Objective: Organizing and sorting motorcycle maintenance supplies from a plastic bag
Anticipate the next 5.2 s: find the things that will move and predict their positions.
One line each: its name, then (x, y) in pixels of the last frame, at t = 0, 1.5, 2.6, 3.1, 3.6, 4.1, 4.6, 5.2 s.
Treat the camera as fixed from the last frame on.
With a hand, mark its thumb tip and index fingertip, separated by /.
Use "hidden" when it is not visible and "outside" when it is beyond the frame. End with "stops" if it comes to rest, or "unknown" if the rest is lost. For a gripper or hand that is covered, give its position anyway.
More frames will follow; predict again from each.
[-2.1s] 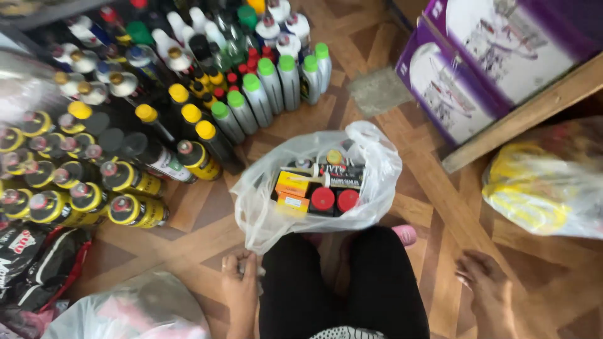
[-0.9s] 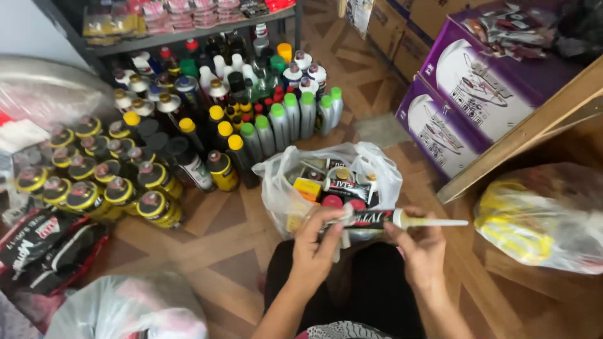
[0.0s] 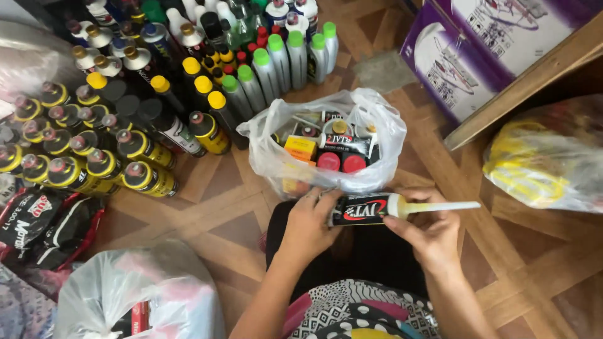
small grey rag: hidden (273, 222) (288, 209) (319, 232) (317, 238) (318, 231) hidden hidden
black gear oil tube with nozzle: (366, 209) (254, 191) (269, 200) (300, 216) (298, 213) (301, 207) (310, 212) (310, 212)
black gear oil tube with nozzle: (347, 144) (347, 144) (332, 136) (341, 143) (346, 152) (382, 157) (311, 206) (324, 178)
left hand: (344, 224)/(344, 192) (278, 203)/(272, 207) (279, 195)/(283, 200) (315, 220)/(314, 223) (315, 225)/(314, 228) (327, 226)/(323, 219) (328, 215)/(294, 197) (353, 233)/(319, 194)
right hand: (379, 223)/(399, 196) (337, 144)/(339, 136) (339, 144)/(347, 131) (347, 154)/(354, 141) (354, 161)/(360, 151) (368, 178)/(374, 163) (319, 235)/(318, 205) (332, 202)/(325, 176)

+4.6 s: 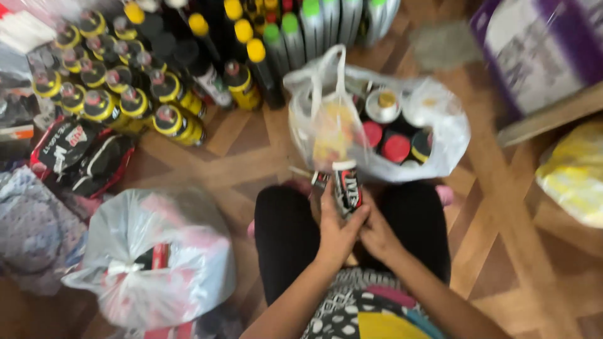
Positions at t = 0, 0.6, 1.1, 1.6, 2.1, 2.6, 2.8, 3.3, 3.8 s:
small grey rag: hidden hidden hidden hidden hidden (315, 201) (314, 203) (323, 203) (338, 210)
black gear oil tube with nozzle: (348, 188) (378, 159) (332, 217) (334, 203) (355, 207) (333, 194) (325, 203) (317, 217) (317, 217)
left hand: (366, 202)/(332, 176) (396, 229)/(365, 179) (328, 199)/(307, 166) (357, 216)/(347, 198) (363, 233)/(357, 209) (319, 211)/(315, 194) (315, 210)/(308, 199) (320, 208)/(317, 196) (342, 213)/(340, 202)
right hand: (350, 220)/(354, 188) (375, 190)/(370, 160) (343, 214)/(332, 219) (357, 199)/(365, 183) (368, 200)/(368, 198) (345, 197)/(349, 194) (335, 206)/(339, 201) (394, 154)/(397, 149) (380, 160)/(400, 141)

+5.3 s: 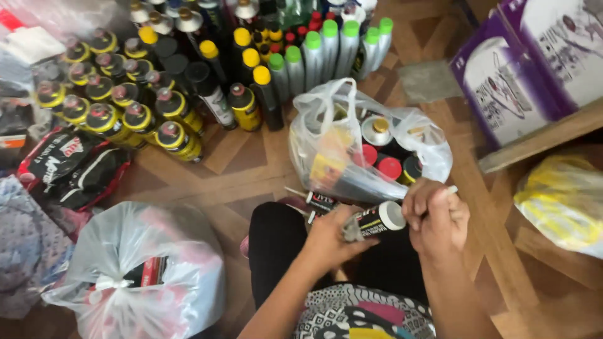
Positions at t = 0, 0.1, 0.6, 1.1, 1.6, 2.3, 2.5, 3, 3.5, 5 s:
small grey rag: (351, 229) (351, 235) (349, 231) (337, 226) (354, 191) (324, 183) (316, 181) (298, 177) (275, 191) hidden
black gear oil tube with nozzle: (377, 220) (372, 228) (382, 223) (350, 205) (343, 215) (335, 226) stops
yellow and orange box: (328, 169) (328, 169) (328, 169) (328, 169) (328, 169) (328, 169) (329, 164) (332, 163) (341, 146) (347, 217)
left hand: (375, 248)/(367, 213) (379, 254)/(368, 220) (369, 251)/(366, 224) (359, 241)/(352, 228) (354, 200)/(359, 177) (312, 190)/(314, 186) (317, 200)/(315, 188) (304, 176)/(301, 182) (281, 196)/(284, 179) (370, 199)/(373, 186)
right hand: (446, 187)/(418, 215) (436, 193)/(410, 222) (454, 196)/(425, 221) (342, 223)/(358, 209) (346, 233)/(353, 231) (347, 157)/(353, 148) (331, 171)/(339, 154) (331, 175)/(337, 155) (342, 154)/(360, 131) (357, 234)/(370, 204)

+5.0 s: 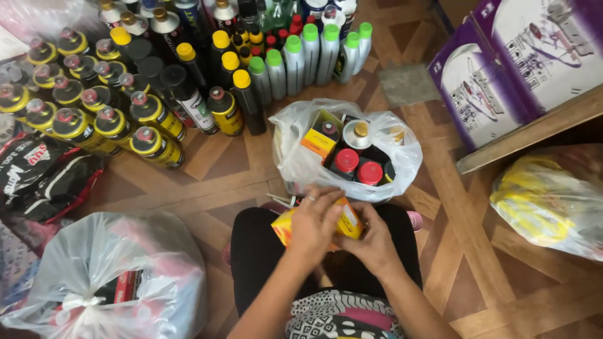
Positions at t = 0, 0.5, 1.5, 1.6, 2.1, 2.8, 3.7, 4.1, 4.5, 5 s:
small grey rag: hidden hidden (297, 213) (299, 211) (285, 187) (310, 156) (316, 237) (318, 266) hidden hidden
yellow and orange box: (318, 224) (332, 278) (320, 240) (320, 237) (314, 242) stops
yellow and orange box: (318, 144) (318, 144) (316, 144) (318, 143) (337, 131) (357, 175) (333, 214) (355, 260) (323, 237) (330, 219)
left hand: (339, 207)/(344, 192) (337, 231)/(341, 240) (315, 236)/(302, 220) (313, 233)/(302, 218) (289, 198)/(299, 190) (339, 189)/(331, 163) (342, 198)/(334, 184) (322, 228)/(341, 237) (322, 221)/(315, 198) (308, 205)/(301, 201)
right hand: (329, 240)/(343, 208) (353, 291)/(325, 259) (322, 158)/(327, 136) (321, 160)/(325, 135) (338, 144)/(358, 126) (382, 180)/(395, 179) (345, 213)/(352, 192) (372, 233)/(358, 204) (330, 224)/(334, 196) (354, 200)/(356, 191)

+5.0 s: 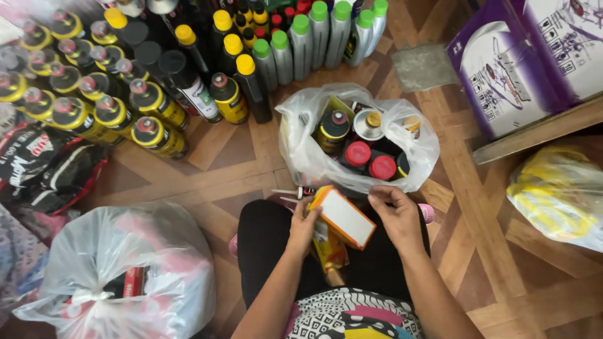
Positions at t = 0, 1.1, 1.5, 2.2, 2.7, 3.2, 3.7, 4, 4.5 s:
white plastic bag of supplies: (358, 139) (357, 155) (356, 149) (350, 150) (357, 141) stops
black oil bottle with red cap: (355, 158) (355, 158) (355, 158) (355, 158) (349, 159) (413, 162) (454, 271) (446, 272) (436, 259)
left hand: (319, 202)/(312, 196) (312, 200)/(314, 201) (304, 202)/(311, 193) (302, 209)/(311, 188) (290, 246)/(287, 226) (280, 233)/(286, 220) (439, 268)/(463, 241) (431, 267)/(444, 235) (429, 298)/(404, 226)
right hand: (369, 199)/(371, 190) (343, 227)/(340, 220) (351, 174)/(354, 167) (407, 167)/(411, 159) (335, 161)/(363, 148) (450, 153)/(477, 138) (472, 257)/(482, 225) (433, 258)/(457, 244) (416, 248)/(451, 227)

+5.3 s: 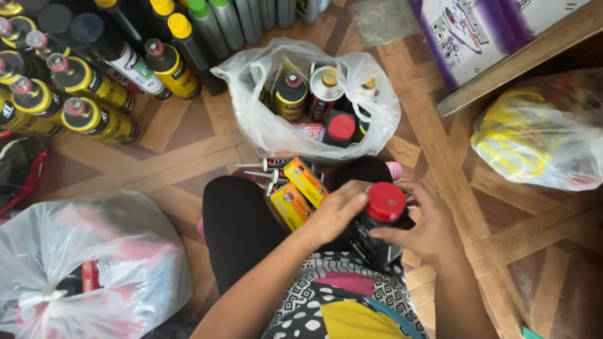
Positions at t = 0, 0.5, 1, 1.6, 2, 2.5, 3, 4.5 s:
small grey rag: hidden hidden (363, 199) hidden hidden hidden (184, 161) (354, 171)
black oil bottle with red cap: (377, 226) (370, 232) (370, 235) (357, 229) (315, 215) (188, 129) (203, 145) (203, 145)
black oil bottle with red cap: (339, 131) (339, 131) (339, 131) (339, 131) (339, 131) (330, 125) (332, 118) (376, 207)
left hand: (365, 197)/(377, 192) (351, 207)/(361, 212) (367, 186)/(379, 187) (341, 199)/(349, 196) (300, 230)/(295, 185) (202, 138)/(168, 134) (196, 164)/(178, 151) (359, 167)/(367, 168)
right hand: (368, 238)/(390, 188) (405, 255)/(376, 205) (371, 244)/(373, 208) (368, 242)/(354, 195) (332, 194)/(330, 170) (313, 136)/(343, 107) (330, 136)/(349, 109) (359, 211)/(383, 168)

